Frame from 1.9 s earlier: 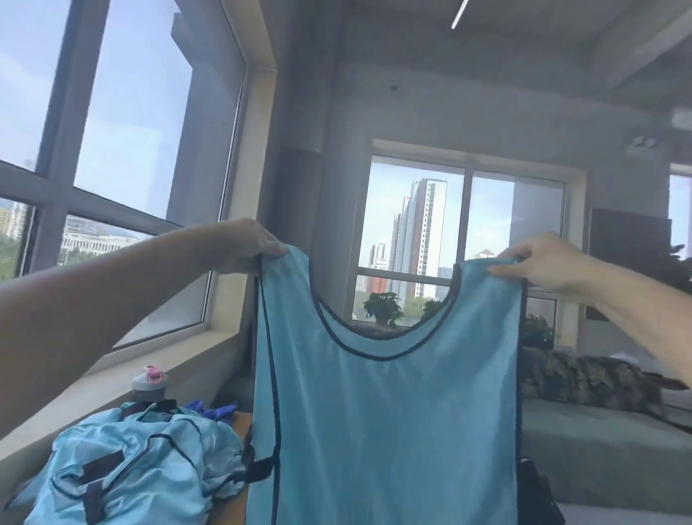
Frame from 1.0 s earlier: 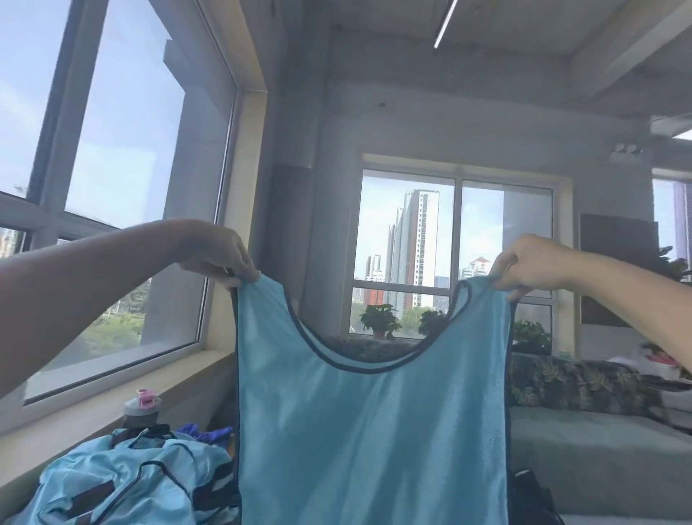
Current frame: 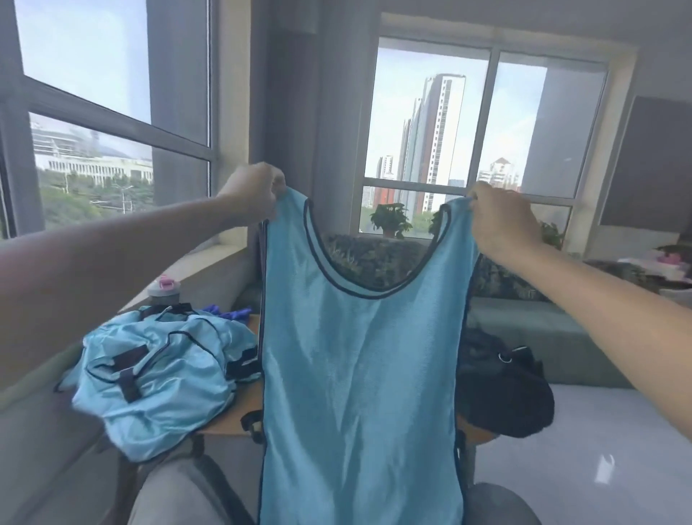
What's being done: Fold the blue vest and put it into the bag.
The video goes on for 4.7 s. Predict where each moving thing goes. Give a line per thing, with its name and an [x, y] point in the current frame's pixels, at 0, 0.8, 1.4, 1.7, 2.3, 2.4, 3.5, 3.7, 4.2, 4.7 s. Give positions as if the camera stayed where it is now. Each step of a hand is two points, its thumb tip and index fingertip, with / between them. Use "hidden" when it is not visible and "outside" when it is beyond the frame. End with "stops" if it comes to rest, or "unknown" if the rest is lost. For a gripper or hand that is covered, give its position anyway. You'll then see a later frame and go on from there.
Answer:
light blue vest with black trim: [362, 401] [350, 389] [341, 425] [343, 430] [341, 398] [340, 395] [338, 391] [336, 386] stops
left hand: [268, 197]/[277, 201] [264, 275]/[277, 279] [280, 338]/[284, 336] [294, 363]/[292, 360] [318, 337]/[313, 328] [319, 334]/[315, 326] [292, 373]/[288, 361] [287, 384]/[286, 365] [256, 435]/[281, 408] [273, 417]/[258, 422]
right hand: [490, 207]/[477, 209] [420, 272]/[416, 270] [385, 335]/[382, 334] [373, 367]/[377, 360] [358, 341]/[366, 333] [357, 338]/[365, 330] [382, 377]/[392, 376] [382, 380]/[390, 372] [408, 416]/[411, 406] [403, 421]/[408, 426]

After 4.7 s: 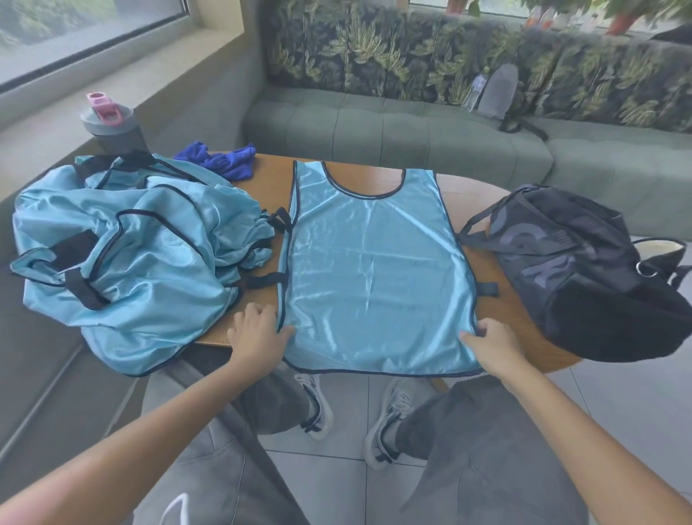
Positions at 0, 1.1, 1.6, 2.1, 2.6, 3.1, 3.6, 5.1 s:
light blue vest with black trim: [376, 279] [380, 287] [390, 319] [383, 290] [367, 266] [367, 273] [364, 270] [385, 91]
left hand: [291, 321]/[272, 327] [283, 349]/[281, 347] [255, 288]/[239, 303] [262, 230]/[244, 249] [282, 195]/[272, 200] [330, 263]/[324, 247] [333, 259]/[329, 241] [276, 52]/[277, 41]
right hand: [460, 331]/[464, 336] [524, 353]/[518, 339] [585, 321]/[572, 296] [539, 253]/[530, 244] [448, 193]/[452, 190] [422, 271]/[421, 259] [454, 297]/[459, 271] [518, 66]/[505, 58]

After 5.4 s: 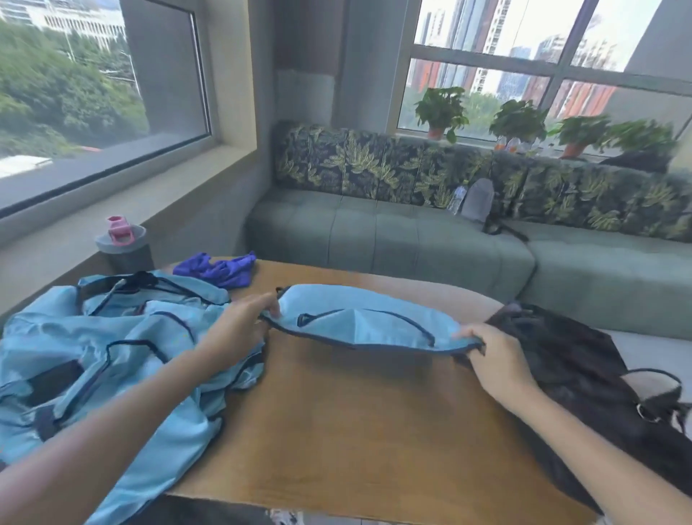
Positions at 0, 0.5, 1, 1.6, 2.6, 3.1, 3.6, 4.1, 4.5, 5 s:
light blue vest with black trim: [368, 319] [362, 396] [358, 373] [370, 386] [367, 408] [368, 431] [370, 418] [367, 414] [369, 414] [368, 429]
left hand: [259, 332]/[270, 320] [254, 406]/[264, 404] [274, 456]/[287, 455] [278, 404]/[285, 398] [274, 500]/[298, 497] [281, 474]/[298, 472] [305, 365]/[308, 369] [309, 355]/[299, 356] [326, 409]/[311, 392] [332, 415]/[319, 379]
right hand: [475, 355]/[456, 341] [422, 508]/[419, 481] [452, 396]/[445, 375] [382, 487]/[370, 471] outside/[427, 477] [475, 507]/[460, 492] [444, 376]/[441, 372] [420, 366]/[431, 371] [373, 398]/[365, 398] [357, 391]/[346, 365]

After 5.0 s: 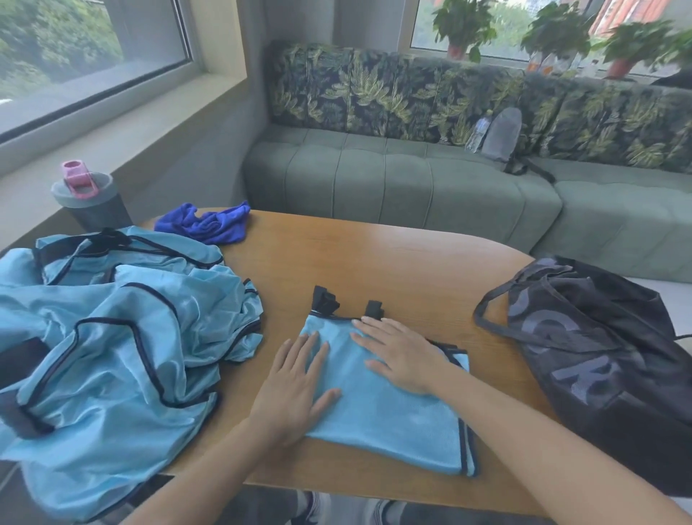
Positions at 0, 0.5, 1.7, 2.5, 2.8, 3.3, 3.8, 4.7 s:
light blue vest with black trim: [378, 398] [372, 399] [368, 416] [365, 369] [364, 365] [367, 367] [364, 363] [363, 354]
left hand: [338, 386]/[324, 344] [342, 349]/[348, 311] [290, 490]/[344, 448] [324, 326]/[317, 349] [323, 327]/[313, 339] [330, 359]/[336, 346] [350, 367]/[357, 336] [346, 369]/[335, 331]
right hand: [365, 358]/[353, 328] [394, 360]/[396, 329] [435, 516]/[410, 433] [412, 345]/[412, 358] [409, 344]/[415, 359] [400, 386]/[393, 372] [385, 403]/[403, 362] [387, 393]/[383, 403]

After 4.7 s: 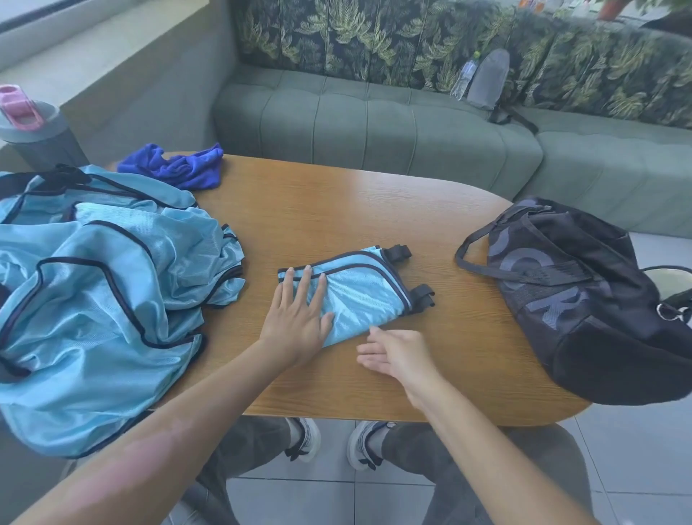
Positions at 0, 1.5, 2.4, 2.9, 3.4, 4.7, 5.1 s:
light blue vest with black trim: [348, 294] [356, 301] [345, 306] [341, 354] [333, 347] [342, 322] [362, 302]
left hand: [331, 308]/[320, 273] [321, 326]/[318, 305] [319, 354]/[339, 322] [297, 416]/[331, 379] [301, 357]/[300, 371] [339, 357]/[326, 312] [342, 309]/[334, 312]
right hand: [372, 328]/[368, 338] [359, 354]/[373, 315] [396, 354]/[374, 326] [404, 428]/[374, 387] [371, 400]/[365, 374] [366, 308]/[373, 319] [416, 272]/[404, 286]

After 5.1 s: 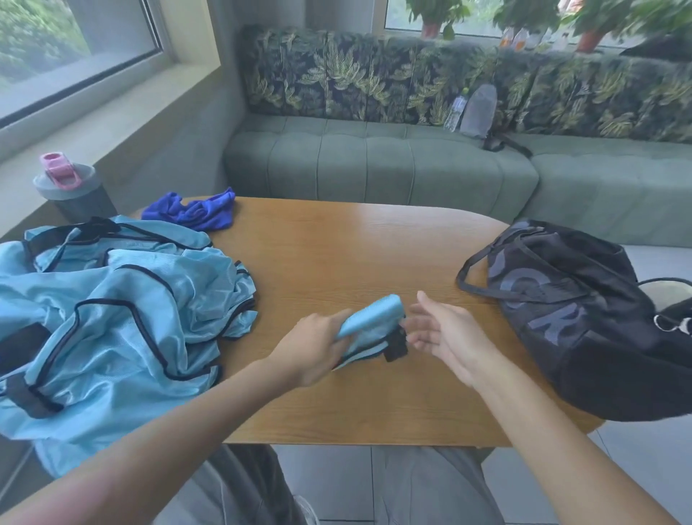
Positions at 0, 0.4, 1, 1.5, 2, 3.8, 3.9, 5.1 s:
light blue vest with black trim: [368, 328] [439, 317] [605, 294] outside outside hidden [548, 259] hidden
black duffel bag: [586, 322] [586, 322] [586, 322] [586, 322] [579, 339] [594, 317] [590, 320] [588, 308]
left hand: [349, 335]/[342, 338] [434, 306]/[445, 315] [615, 280]/[604, 272] [617, 228]/[619, 246] [562, 269]/[566, 275] [591, 209]/[626, 210] [584, 214]/[620, 214] [553, 199]/[594, 200]
right hand: [416, 296]/[407, 310] [502, 290]/[459, 296] [655, 281]/[625, 272] outside outside unknown

